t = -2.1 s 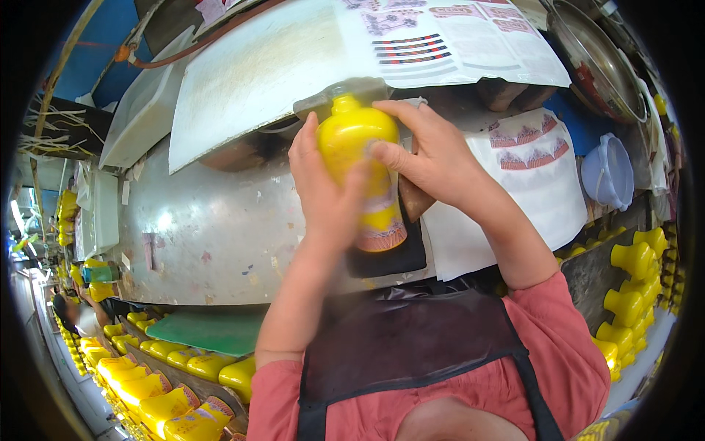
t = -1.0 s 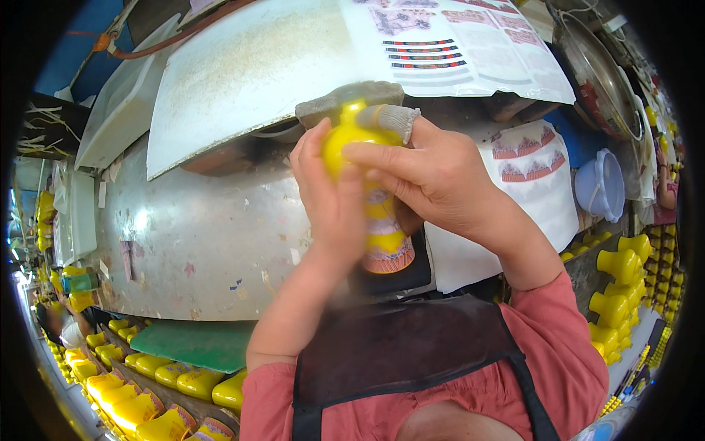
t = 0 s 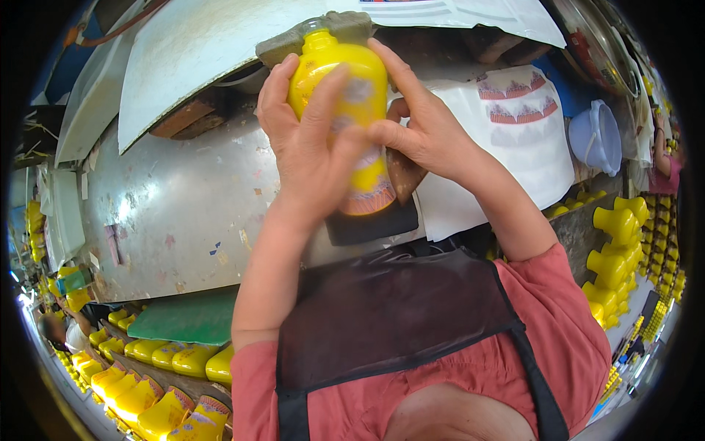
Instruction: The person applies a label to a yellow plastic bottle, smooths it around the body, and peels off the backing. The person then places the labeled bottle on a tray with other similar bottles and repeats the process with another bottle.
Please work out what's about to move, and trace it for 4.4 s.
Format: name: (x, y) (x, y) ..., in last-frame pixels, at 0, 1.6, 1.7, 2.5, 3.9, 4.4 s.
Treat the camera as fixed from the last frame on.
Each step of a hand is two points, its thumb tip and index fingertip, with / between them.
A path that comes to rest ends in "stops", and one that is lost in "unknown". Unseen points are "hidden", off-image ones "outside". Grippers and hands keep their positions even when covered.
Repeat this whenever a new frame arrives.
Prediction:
brown flat scraper: (403, 168) (406, 175) (403, 181) (408, 162) (425, 95) (359, 196)
left hand: (356, 122)/(338, 70) (351, 125)/(328, 67) (346, 125)/(328, 68) (353, 129)/(322, 66) (361, 138)/(306, 59) (289, 96)/(284, 66)
right hand: (367, 133)/(372, 52) (355, 124)/(370, 48) (352, 133)/(369, 50) (367, 126)/(364, 51) (413, 71)/(397, 61) (382, 191)/(375, 189)

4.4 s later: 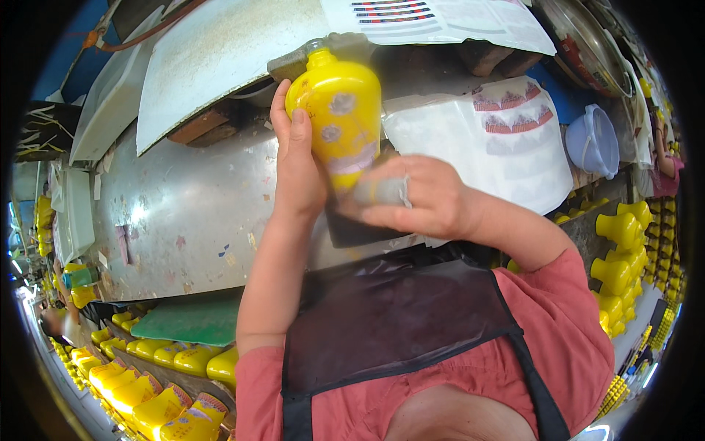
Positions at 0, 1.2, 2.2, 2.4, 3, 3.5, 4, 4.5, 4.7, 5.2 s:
brown flat scraper: (358, 198) (375, 175) (375, 64) (362, 98) (399, 158) (403, 153) (351, 66) (339, 184) (355, 139) (404, 139)
left hand: (297, 109)/(292, 82) (223, 122)/(296, 79) (354, 118)/(302, 78) (352, 124)/(296, 88) (310, 84)/(316, 74) (321, 76)/(323, 73) (314, 89)/(316, 73) (292, 84)/(308, 69) (324, 88)/(316, 67) (346, 128)/(285, 87)
right hand: (379, 194)/(372, 191) (382, 182)/(365, 179) (386, 66)/(376, 36) (374, 85)/(358, 57) (358, 118)/(336, 90) (354, 103)/(336, 65) (367, 66)/(349, 47) (370, 202)/(330, 206) (385, 167)/(362, 162) (412, 138)/(404, 114)

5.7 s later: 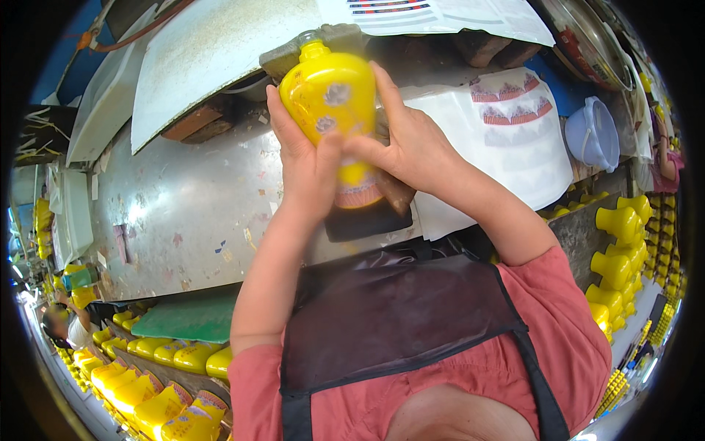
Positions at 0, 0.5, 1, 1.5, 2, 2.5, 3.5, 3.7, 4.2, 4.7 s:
yellow vase-shaped bottle: (337, 116) (338, 118) (338, 116) (338, 117) (338, 116) (334, 118) (351, 122) (351, 120) (351, 121) (331, 125)
brown flat scraper: (397, 191) (401, 185) (402, 193) (400, 176) (408, 179) (369, 97) (322, 46) (322, 38) (335, 32) (327, 106)
left hand: (338, 133)/(269, 91) (333, 133)/(269, 97) (349, 147)/(276, 106) (330, 125)/(268, 91) (336, 137)/(267, 97) (358, 144)/(274, 100) (336, 83)/(303, 69) (318, 73)/(309, 66) (296, 77)/(305, 64) (275, 81)/(292, 61)
right hand: (347, 149)/(377, 71) (351, 137)/(380, 63) (356, 153)/(377, 68) (351, 135)/(368, 60) (361, 149)/(372, 68) (374, 83)/(379, 60) (325, 38)/(316, 20) (324, 32)/(321, 17) (342, 29)/(331, 14) (359, 162)/(335, 150)

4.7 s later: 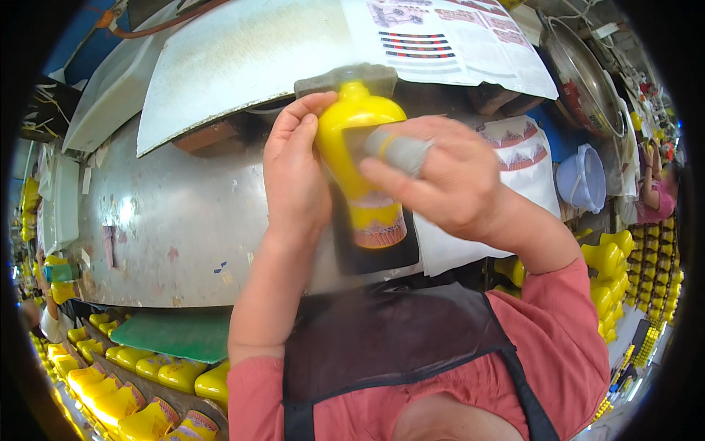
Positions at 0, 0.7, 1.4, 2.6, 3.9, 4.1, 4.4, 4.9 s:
yellow vase-shaped bottle: (358, 163) (359, 159) (359, 158) (360, 155) (361, 156) (362, 158) (347, 167) (346, 179)
brown flat scraper: (363, 147) (410, 147) (412, 155) (404, 207) (427, 192) (419, 189) (435, 210) (433, 227)
left hand: (309, 111)/(328, 94) (297, 117)/(323, 104) (245, 129)/(301, 111) (274, 129)/(339, 120) (338, 128)/(310, 106) (330, 118)/(321, 98) (264, 132)/(321, 104) (251, 141)/(320, 101)
right hand: (385, 204)/(369, 192) (418, 170)/(418, 159) (404, 186)/(408, 169) (406, 216)/(412, 204) (403, 137)/(400, 91) (389, 131)/(387, 88) (394, 158)/(377, 95) (383, 183)/(383, 103)

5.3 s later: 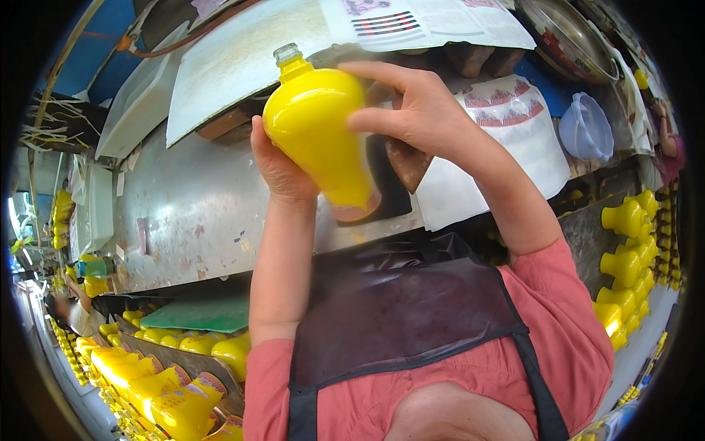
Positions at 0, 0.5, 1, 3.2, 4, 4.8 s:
yellow vase-shaped bottle: (324, 132) (328, 128) (350, 127) (347, 129) (350, 134) (355, 141)
brown flat scraper: (409, 163) (417, 161) (422, 164) (411, 148) (425, 165) (414, 203)
left hand: (244, 118)/(298, 82) (260, 113)/(296, 82) (291, 132)/(312, 88) (283, 112)/(306, 86) (287, 122)/(307, 92) (344, 148)/(318, 107)
right hand: (355, 120)/(344, 69) (366, 111)/(355, 76) (384, 97)/(365, 71) (374, 84)/(367, 75) (386, 100)/(375, 77) (370, 159)/(370, 87)

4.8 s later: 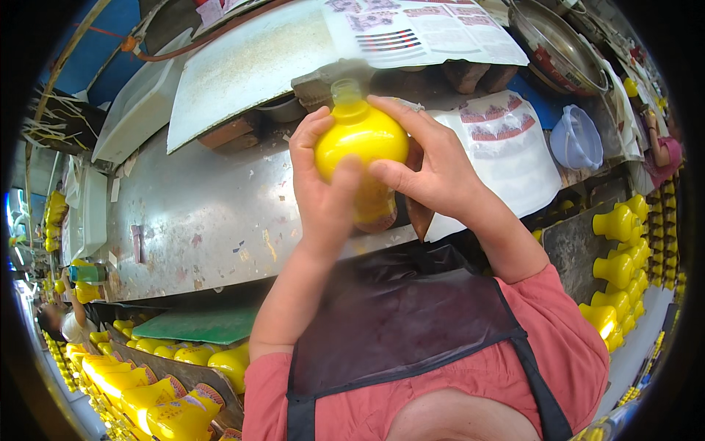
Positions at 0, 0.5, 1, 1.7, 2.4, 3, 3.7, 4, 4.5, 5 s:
yellow vase-shaped bottle: (362, 152) (359, 147) (349, 145) (354, 144) (356, 143) (354, 135) (354, 146) (357, 144) (357, 152) (361, 159)
brown flat scraper: (419, 212) (404, 199) (388, 160) (431, 110) (430, 102) (432, 97) (395, 130) (411, 140) (422, 164) (427, 169)
narrow dark blue and red decal strip: (392, 47) (392, 47) (392, 47) (392, 47) (382, 49) (353, 62) (339, 88) (345, 92) (349, 112) (351, 121)
left hand: (352, 158)/(327, 119) (341, 147)/(322, 115) (307, 116)/(322, 100) (326, 118)/(319, 103) (329, 119)/(321, 104) (319, 101)/(324, 84) (326, 93)/(325, 99) (328, 98)/(326, 103) (327, 122)/(322, 120) (330, 126)/(326, 124)
right hand: (377, 169)/(377, 101) (368, 144)/(372, 95) (357, 93)/(355, 91) (427, 62)/(419, 52) (410, 58)/(405, 52) (381, 63)/(384, 67) (359, 86)/(364, 93) (369, 92)/(376, 96) (374, 111)/(383, 112) (379, 114)/(383, 114)

